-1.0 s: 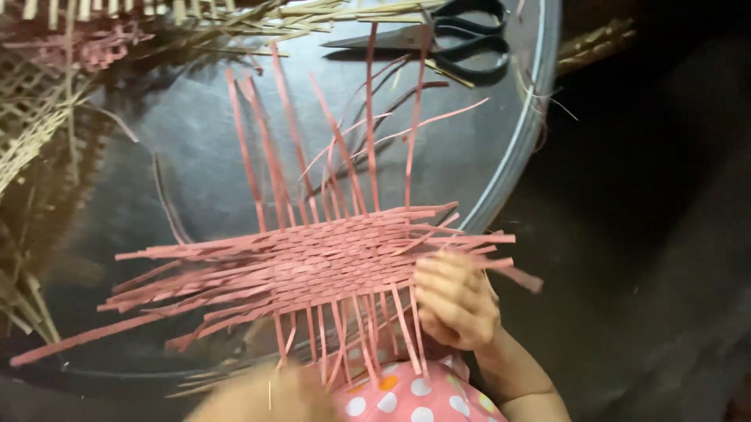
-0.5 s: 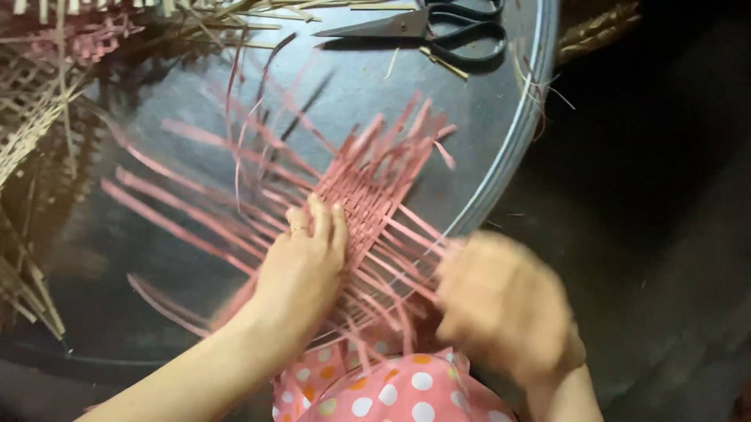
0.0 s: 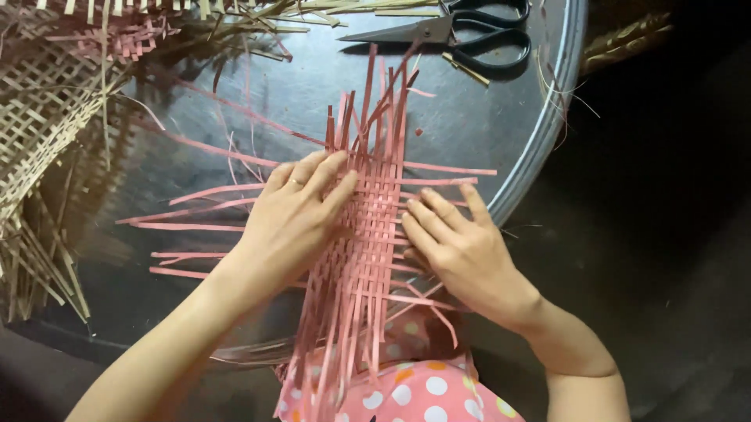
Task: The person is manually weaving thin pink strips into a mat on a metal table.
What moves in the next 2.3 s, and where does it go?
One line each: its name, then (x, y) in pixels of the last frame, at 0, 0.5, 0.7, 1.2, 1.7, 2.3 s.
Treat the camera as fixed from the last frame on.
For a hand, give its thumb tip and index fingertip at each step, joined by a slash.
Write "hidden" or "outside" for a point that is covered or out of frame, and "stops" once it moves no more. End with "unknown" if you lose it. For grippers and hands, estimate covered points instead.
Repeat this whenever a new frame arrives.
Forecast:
left hand: (346, 225)/(345, 187) (350, 228)/(365, 163) (350, 223)/(362, 157) (351, 219)/(357, 160) (356, 219)/(359, 169) (341, 228)/(347, 165)
right hand: (403, 245)/(406, 222) (382, 187)/(386, 157) (377, 182)/(383, 137) (372, 180)/(371, 150) (367, 177)/(373, 162) (367, 184)/(375, 167)

